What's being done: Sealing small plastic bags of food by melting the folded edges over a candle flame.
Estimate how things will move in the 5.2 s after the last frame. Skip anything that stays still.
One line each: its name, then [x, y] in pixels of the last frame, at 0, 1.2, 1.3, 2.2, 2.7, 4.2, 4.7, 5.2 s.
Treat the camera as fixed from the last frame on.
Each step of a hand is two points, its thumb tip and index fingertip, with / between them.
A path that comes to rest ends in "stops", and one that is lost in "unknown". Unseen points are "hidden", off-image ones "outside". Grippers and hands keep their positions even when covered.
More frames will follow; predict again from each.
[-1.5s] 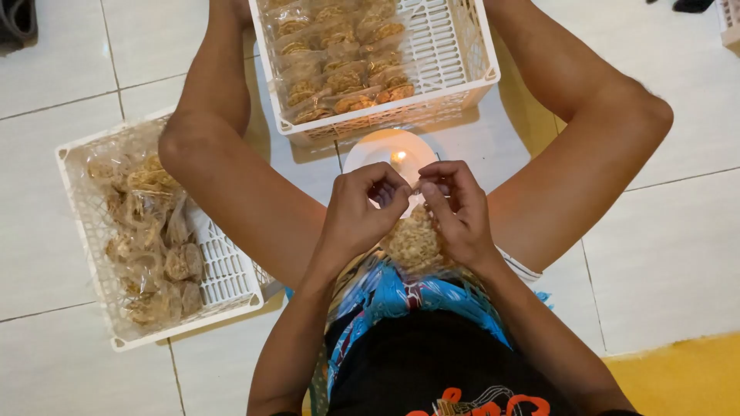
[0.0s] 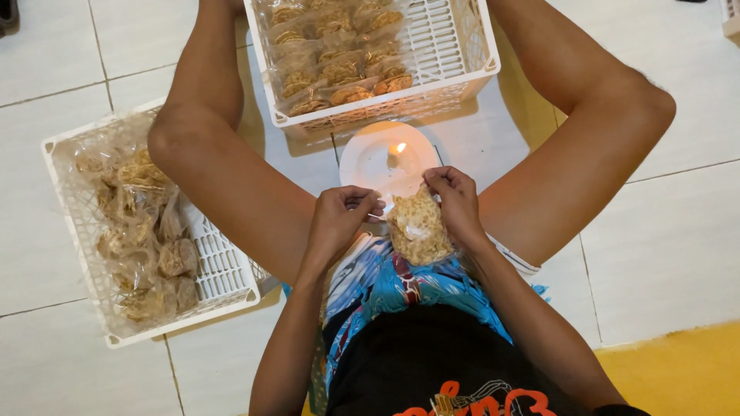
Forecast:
small clear plastic bag of crackers: [416, 224] [392, 196] [393, 194] [406, 189] [417, 185] [429, 202] [422, 210] [421, 214]
left hand: [375, 198]/[376, 198] [355, 179]/[357, 182] [357, 176]/[359, 179] [368, 169]/[370, 171] [382, 160]/[383, 161] [393, 191]/[389, 188] [393, 189]/[395, 194] [399, 211]/[400, 207]
right hand: [430, 173]/[424, 178] [399, 160]/[399, 167] [399, 158]/[401, 164] [414, 151]/[416, 158] [431, 147]/[433, 154] [466, 157]/[462, 168] [455, 167]/[453, 176] [461, 184]/[458, 178]

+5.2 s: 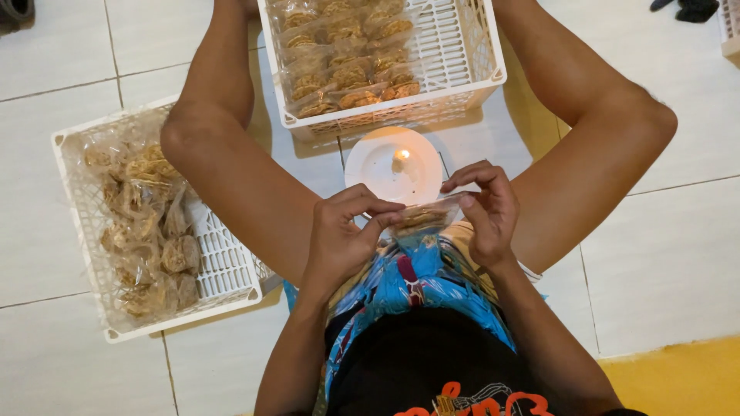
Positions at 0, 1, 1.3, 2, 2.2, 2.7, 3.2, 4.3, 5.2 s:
small clear plastic bag of crackers: [423, 217] [408, 197] [408, 193] [417, 204] [411, 207] [425, 210] [430, 220] [415, 195] [403, 195]
left hand: [402, 214]/[403, 209] [401, 189]/[401, 195] [410, 177]/[402, 175] [407, 197]/[405, 202] [428, 205]/[420, 193] [422, 197]/[422, 206] [428, 201]/[411, 192] [400, 169]/[396, 179] [384, 174]/[382, 183]
right hand: [463, 190]/[460, 184] [425, 183]/[423, 187] [424, 175]/[420, 173] [432, 212]/[432, 188] [436, 201]/[438, 198] [440, 195]/[431, 189] [440, 176]/[436, 187] [415, 158]/[416, 164] [399, 162]/[401, 166]

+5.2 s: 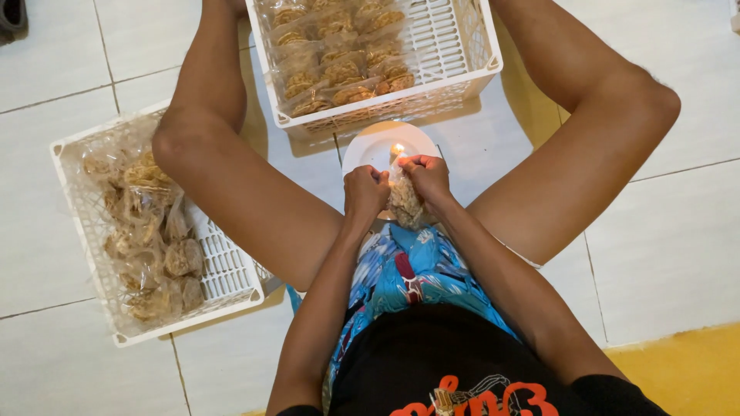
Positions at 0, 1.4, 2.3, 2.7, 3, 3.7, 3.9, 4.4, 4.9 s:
small clear plastic bag of crackers: [404, 195] [394, 212] [395, 209] [396, 210] [395, 212] [413, 198] [413, 195] stops
right hand: [398, 162]/[400, 166] [392, 182]/[392, 188] [393, 178]/[395, 184] [394, 177]/[394, 183] [393, 180]/[393, 187] [421, 165]/[417, 169] [420, 161]/[417, 166] [417, 155]/[413, 160] [413, 158]/[411, 163]

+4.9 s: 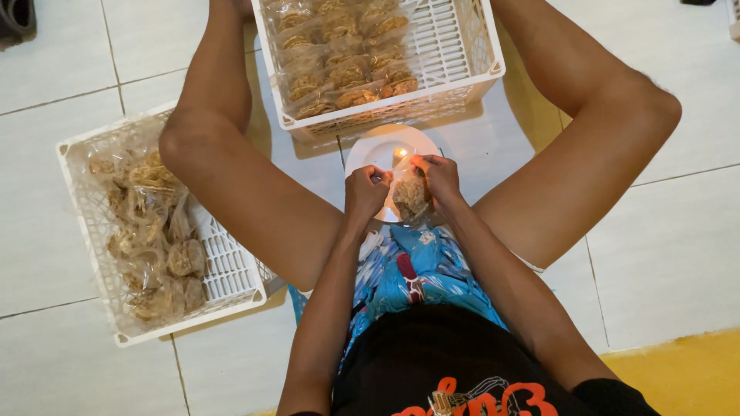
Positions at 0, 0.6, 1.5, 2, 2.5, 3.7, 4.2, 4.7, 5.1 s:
small clear plastic bag of crackers: [410, 193] [407, 194] [396, 211] [395, 213] [395, 211] [394, 202] [387, 198] [393, 198] [398, 193]
left hand: [388, 176]/[388, 181] [384, 182]/[383, 185] [390, 176]/[389, 174] [389, 175]/[388, 174] [388, 178]/[390, 175] [374, 188]/[372, 187] [364, 181]/[361, 179] [367, 176]/[365, 174] [370, 170]/[367, 169]
right hand: [413, 159]/[412, 164] [409, 161]/[407, 166] [398, 185]/[398, 189] [396, 185]/[396, 190] [398, 181]/[398, 185] [411, 168]/[410, 170] [404, 162]/[406, 168] [411, 159]/[410, 165] [415, 156]/[415, 161]

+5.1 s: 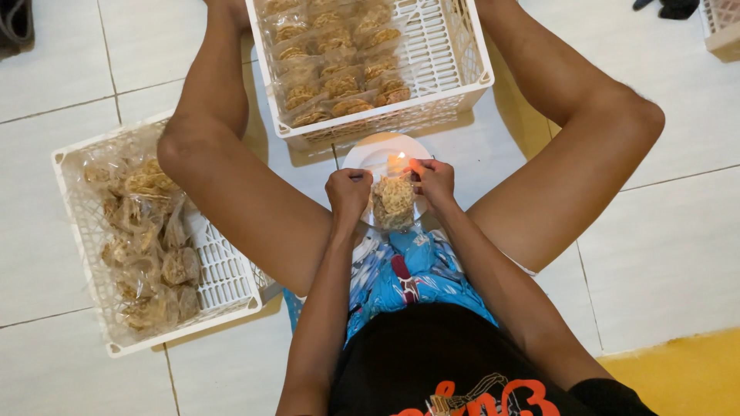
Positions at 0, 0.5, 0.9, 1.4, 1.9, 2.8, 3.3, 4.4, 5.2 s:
small clear plastic bag of crackers: [394, 199] [400, 198] [408, 196] [414, 198] [422, 197] [424, 200] [420, 201] [408, 211] [407, 209]
left hand: [367, 176]/[364, 175] [373, 174]/[370, 172] [381, 174]/[378, 171] [388, 170]/[385, 169] [401, 168]/[394, 169] [403, 180]/[389, 165] [394, 178]/[396, 180] [398, 184]/[396, 184] [395, 182]/[387, 188]
right hand: [411, 162]/[411, 167] [418, 159]/[419, 166] [428, 159]/[429, 165] [438, 160]/[438, 165] [453, 163]/[453, 168] [456, 160]/[451, 164] [449, 163]/[446, 165] [424, 169]/[421, 174] [421, 171]/[417, 176]

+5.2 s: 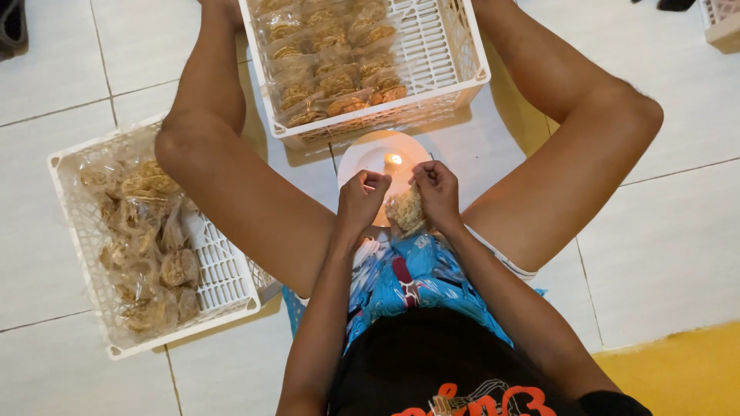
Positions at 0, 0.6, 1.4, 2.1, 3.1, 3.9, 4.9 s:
small clear plastic bag of crackers: [404, 207] [399, 204] [396, 198] [407, 191] [413, 200] [400, 212] [393, 219]
left hand: [391, 179]/[383, 185] [370, 191]/[370, 194] [362, 182]/[365, 186] [376, 170]/[378, 172] [385, 186]/[379, 179] [394, 186]/[388, 182] [394, 178]/[389, 167]
right hand: [417, 168]/[413, 173] [407, 168]/[408, 173] [406, 158]/[407, 163] [422, 152]/[422, 158] [440, 158]/[438, 163] [412, 169]/[412, 178] [400, 179]/[400, 186]

